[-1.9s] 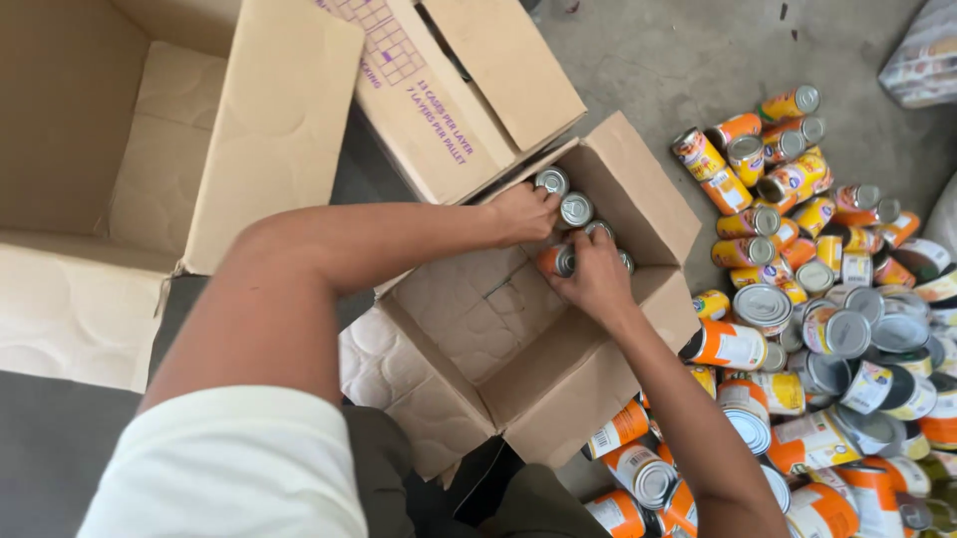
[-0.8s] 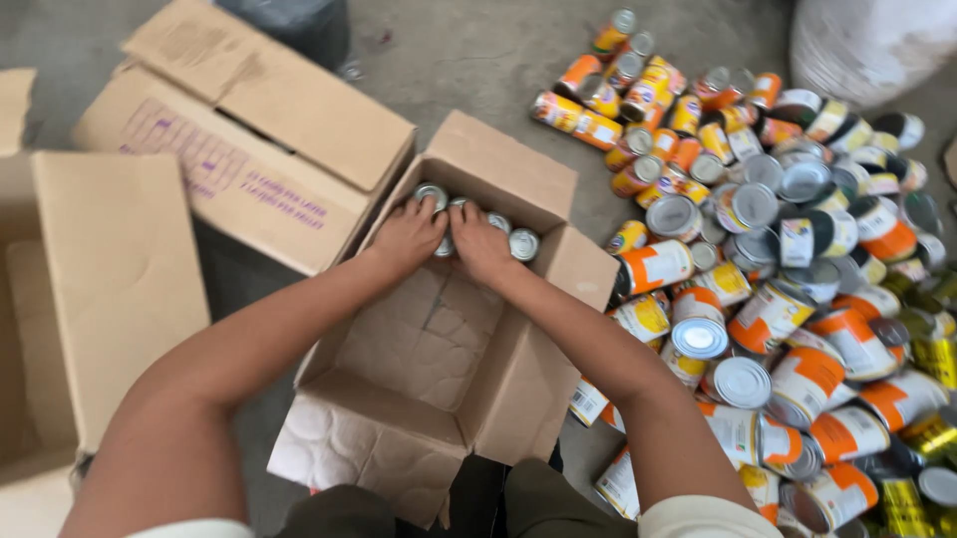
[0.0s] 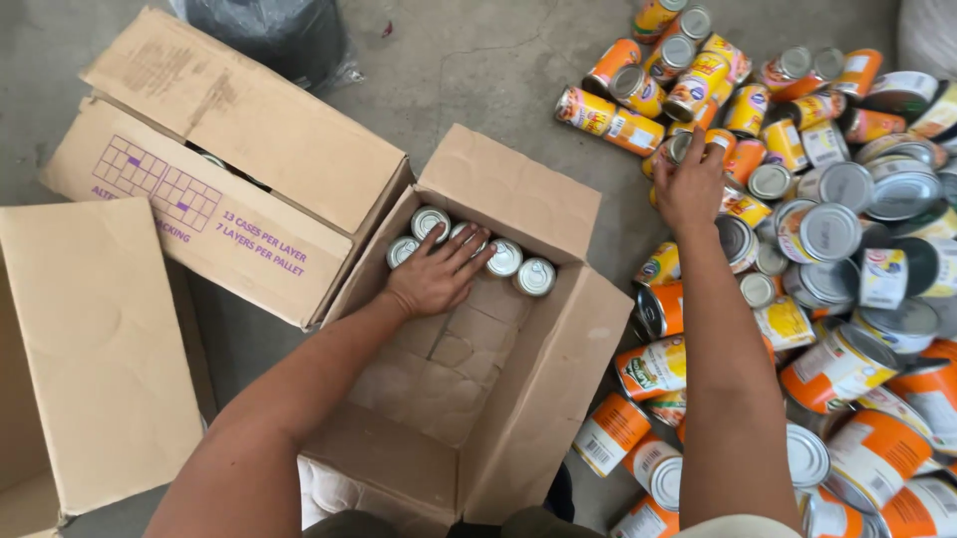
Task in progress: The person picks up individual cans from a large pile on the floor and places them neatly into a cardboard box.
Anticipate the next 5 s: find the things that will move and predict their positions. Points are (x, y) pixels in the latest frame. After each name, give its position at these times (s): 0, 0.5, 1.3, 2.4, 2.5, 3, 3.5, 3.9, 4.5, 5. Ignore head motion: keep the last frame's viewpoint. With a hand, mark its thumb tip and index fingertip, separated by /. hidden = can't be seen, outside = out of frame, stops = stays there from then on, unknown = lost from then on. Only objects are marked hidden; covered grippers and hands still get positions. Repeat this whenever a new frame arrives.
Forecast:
small orange-yellow can: (668, 154) (678, 171) (448, 195) (466, 287) (462, 290) (457, 291) stops
small orange-yellow can: (664, 191) (663, 214) (590, 224) (496, 309) (490, 308) (485, 308) (492, 307) stops
small orange-yellow can: (585, 111) (585, 111) (585, 111) (585, 111) (585, 111) (585, 111) (585, 111) (585, 111) (585, 111) (589, 149)
small orange-yellow can: (634, 133) (634, 133) (634, 133) (634, 133) (634, 133) (634, 133) (634, 133) (634, 133) (620, 135) (607, 205)
left hand: (468, 284)/(492, 245) (466, 303)/(485, 247) (418, 164)/(441, 195) (463, 306)/(467, 262) (460, 307)/(465, 258) (467, 285)/(470, 269) (499, 312)/(518, 294) (505, 327)/(533, 282) (497, 332)/(529, 283) (495, 331)/(530, 282)
right hand: (654, 158)/(700, 127) (682, 171)/(718, 154) (617, 205)/(548, 222) (488, 334)/(499, 283) (485, 334)/(493, 285) (495, 305)/(515, 286) (547, 250)/(569, 243) (613, 216)/(626, 209) (564, 158)/(592, 101) (577, 170)/(609, 161)

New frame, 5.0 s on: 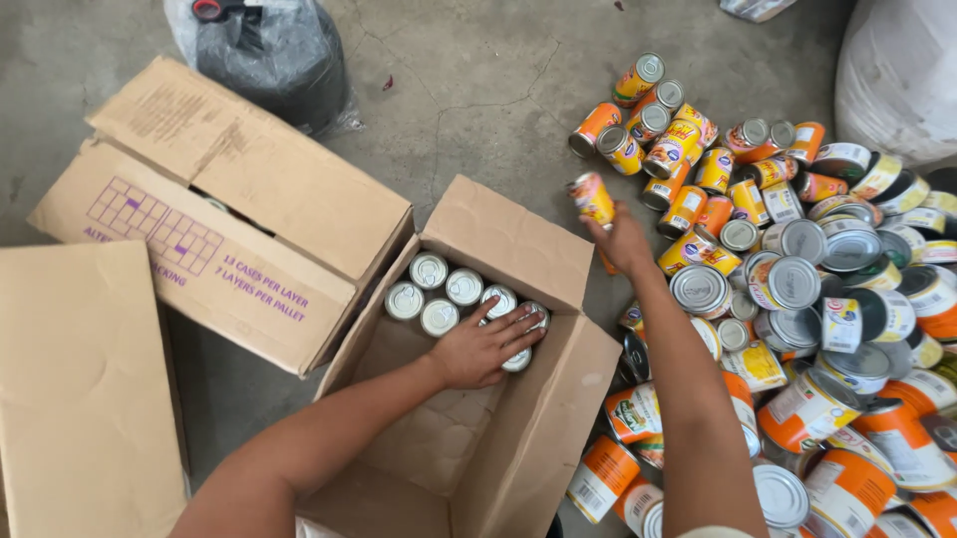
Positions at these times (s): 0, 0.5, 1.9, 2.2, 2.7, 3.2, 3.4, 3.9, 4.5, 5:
small orange-yellow can: (592, 199) (573, 325) (381, 340) stops
small orange-yellow can: (609, 251) (623, 378) (443, 388) (432, 351) (424, 364) stops
small orange-yellow can: (671, 148) (671, 148) (671, 148) (671, 148) (671, 148) (671, 148) (671, 148) (671, 148) (680, 136) (681, 176)
small orange-yellow can: (621, 149) (621, 149) (621, 149) (621, 149) (621, 149) (621, 149) (621, 149) (621, 149) (621, 149) (588, 174)
left hand: (505, 380)/(542, 332) (558, 322)/(616, 303) (426, 417)/(428, 363) (430, 374)/(436, 361) (427, 397)/(451, 328) (409, 403)/(443, 322) (444, 398)/(459, 323) (472, 367)/(497, 320) (481, 362)/(504, 313) (483, 360)/(505, 312)
right hand: (582, 219)/(611, 210) (584, 347)/(575, 318) (465, 395)/(458, 333) (457, 383)/(450, 340) (471, 323)/(422, 357) (442, 413)/(436, 370) (473, 394)/(468, 358) (614, 202)/(659, 162) (661, 137)/(705, 113) (592, 172)/(593, 158)

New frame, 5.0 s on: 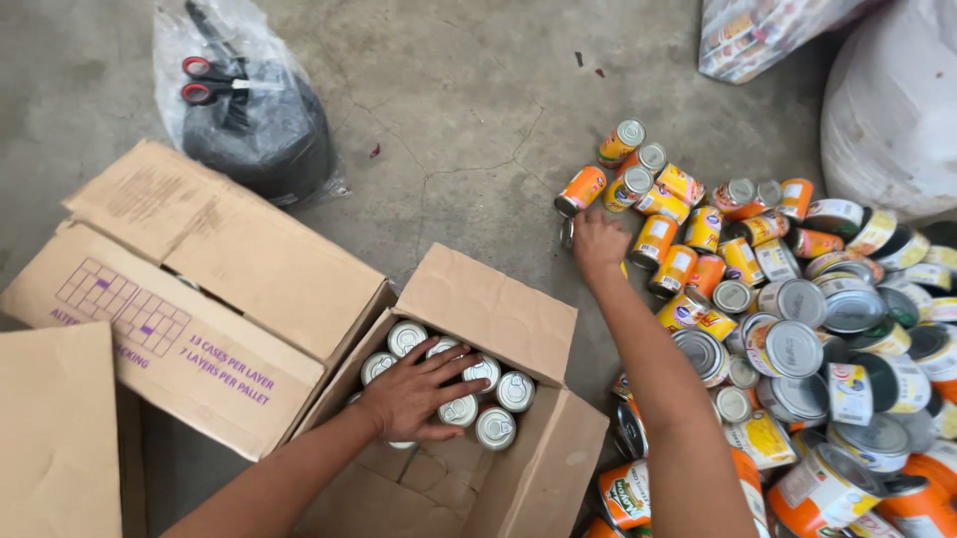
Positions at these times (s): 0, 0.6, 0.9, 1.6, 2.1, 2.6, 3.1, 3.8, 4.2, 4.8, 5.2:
small orange-yellow can: (666, 244) (666, 317) (476, 402) (432, 434) (427, 452) hidden hidden hidden hidden (432, 447) (432, 447)
small orange-yellow can: (577, 233) (650, 392) (517, 483) (461, 458) (466, 462) stops
small orange-yellow can: (682, 309) (682, 309) (682, 309) (682, 309) (682, 309) (682, 309) (682, 317) (685, 327) (685, 327) (674, 320) (629, 312)
small orange-yellow can: (716, 324) (716, 324) (716, 324) (716, 324) (716, 324) (716, 324) (716, 324) (716, 324) (716, 324) (708, 341) (677, 342)
left hand: (460, 432)/(485, 380) (513, 461)/(520, 393) (470, 452)/(467, 386) (425, 456)/(443, 417) (425, 475)/(437, 438) (460, 509)/(477, 426) (483, 495)/(509, 432) (481, 497)/(508, 435) (482, 497)/(509, 435) (457, 453)/(483, 399) (460, 456)/(484, 404)
right hand: (581, 231)/(583, 217) (662, 335)/(673, 311) (530, 405)/(512, 412) (470, 481)/(467, 439) (469, 451)/(470, 443) (472, 509)/(482, 448) (661, 329)/(721, 313) (574, 337)/(594, 324) (609, 339)/(637, 319) (651, 326)/(715, 316) (614, 330)/(653, 308)

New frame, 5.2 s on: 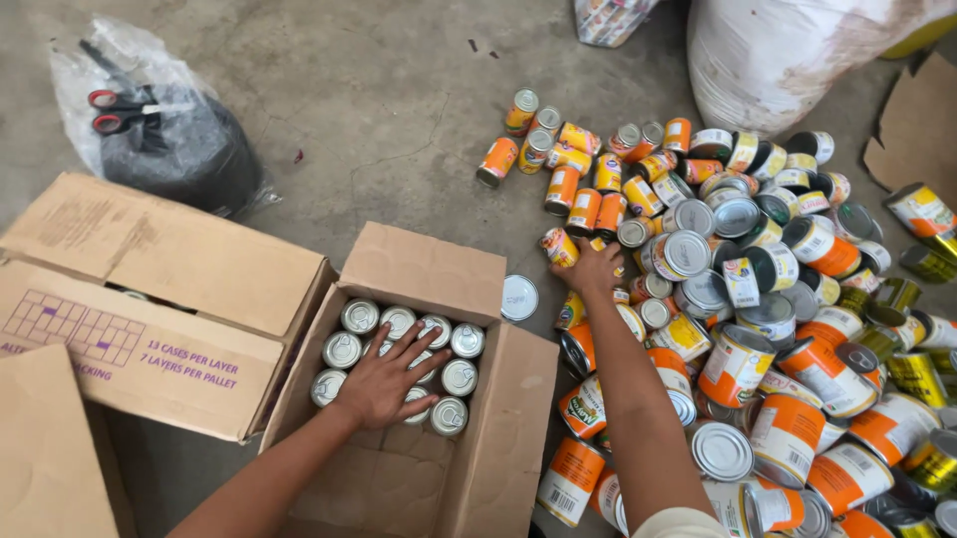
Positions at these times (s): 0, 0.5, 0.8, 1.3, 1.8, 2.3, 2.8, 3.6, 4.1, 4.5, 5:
small orange-yellow can: (561, 248) (576, 216) (427, 315) (348, 434) (325, 420) hidden hidden (319, 428) stops
small orange-yellow can: (604, 260) (564, 257) (442, 380) (399, 446) (364, 448) (365, 435) (361, 434) hidden hidden hidden hidden
small orange-yellow can: (562, 188) (562, 188) (562, 188) (562, 188) (562, 188) (562, 188) (562, 188) (562, 188) (562, 188) (553, 198) (532, 224)
small orange-yellow can: (583, 211) (583, 211) (583, 211) (583, 211) (583, 211) (583, 211) (583, 211) (583, 211) (583, 211) (583, 208) (569, 234)
left hand: (436, 399)/(446, 349) (438, 371)/(440, 363) (452, 334)/(414, 292) (352, 458)/(342, 416) (351, 430)/(344, 418) (340, 412)/(335, 404) (352, 451)/(355, 416) (426, 440)/(420, 372) (421, 426)/(419, 363) stops
right hand: (553, 268)/(580, 240) (560, 236)/(573, 217) (442, 357)/(435, 333) (409, 470)/(406, 418) (369, 472)/(361, 424) (366, 455)/(368, 423) (400, 458)/(383, 422) (555, 252)/(570, 227) (586, 202)/(612, 188) (543, 206)/(570, 195) (528, 247)/(556, 232)

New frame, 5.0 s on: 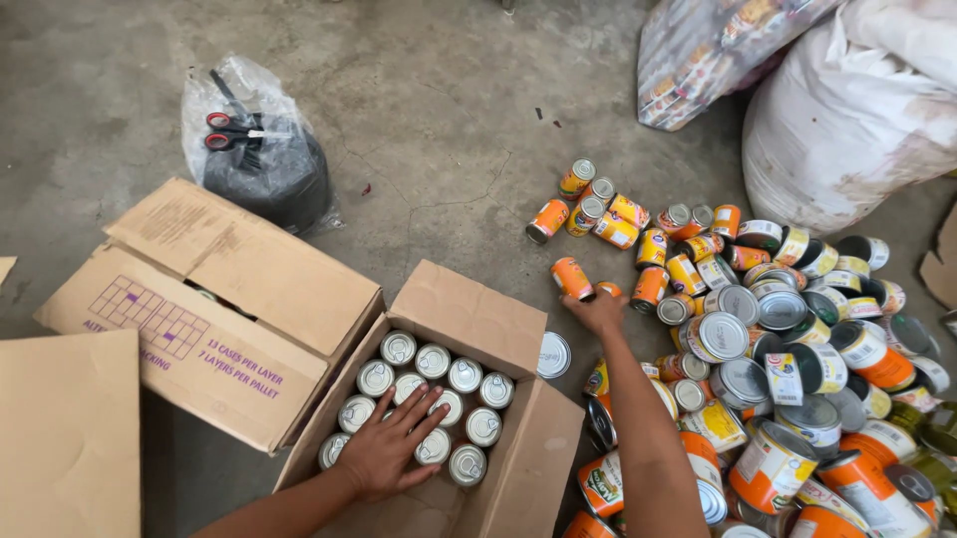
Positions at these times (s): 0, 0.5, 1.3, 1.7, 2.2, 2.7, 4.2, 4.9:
small orange-yellow can: (571, 278) (595, 295) (377, 448) (406, 482) outside (410, 481) (416, 461) (416, 461)
small orange-yellow can: (607, 294) (559, 335) (475, 456) (478, 461) (450, 491) (440, 491) (459, 482) (459, 482)
left hand: (438, 467)/(444, 403) (450, 405)/(450, 393) (368, 443)/(381, 425) (392, 499)/(408, 457) outside/(387, 526) (401, 486)/(409, 459) (458, 438)/(464, 378) (462, 434)/(468, 374)
right hand: (564, 300)/(594, 290) (599, 330)/(563, 321) (463, 453)/(436, 421) (467, 454)/(451, 424) (452, 507)/(444, 454) (447, 519)/(438, 465) (550, 277)/(574, 243) (535, 236)/(556, 212)

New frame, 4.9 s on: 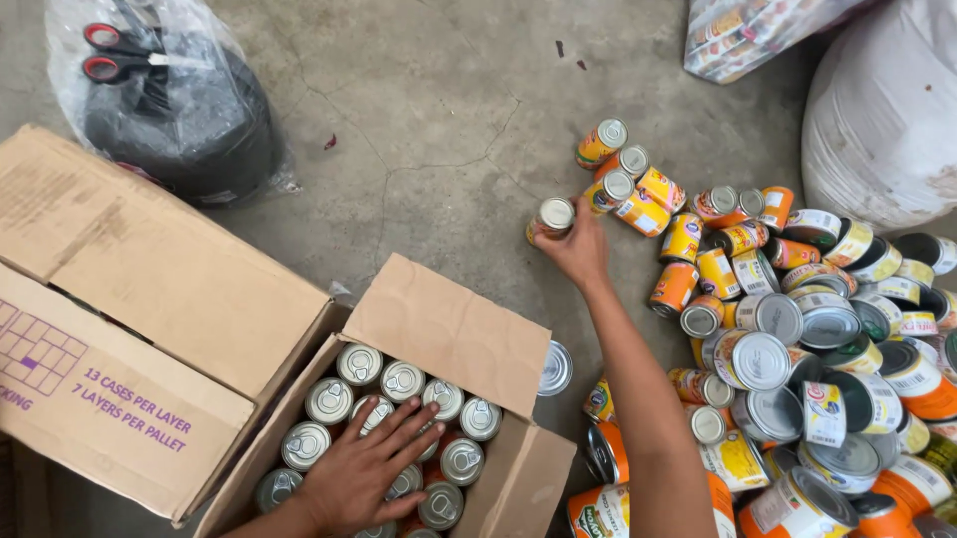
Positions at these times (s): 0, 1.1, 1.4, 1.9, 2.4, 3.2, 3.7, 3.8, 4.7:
small orange-yellow can: (550, 223) (610, 238) (616, 339) (423, 530) outside outside outside outside (323, 523)
small orange-yellow can: (607, 193) (616, 206) (596, 286) (332, 531) (270, 508) (252, 507) outside stops
left hand: (424, 497)/(436, 423) (423, 489)/(438, 418) (419, 485)/(429, 426) outside/(358, 461) outside/(286, 527) (296, 505)/(301, 476) outside outside outside/(326, 524)
right hand: (535, 234)/(564, 205) (635, 201)/(627, 219) (650, 279)/(612, 265) (425, 466)/(401, 465) (426, 500)/(369, 519) (379, 524)/outside (383, 514)/(350, 536) (383, 511)/outside (351, 487)/(322, 522)

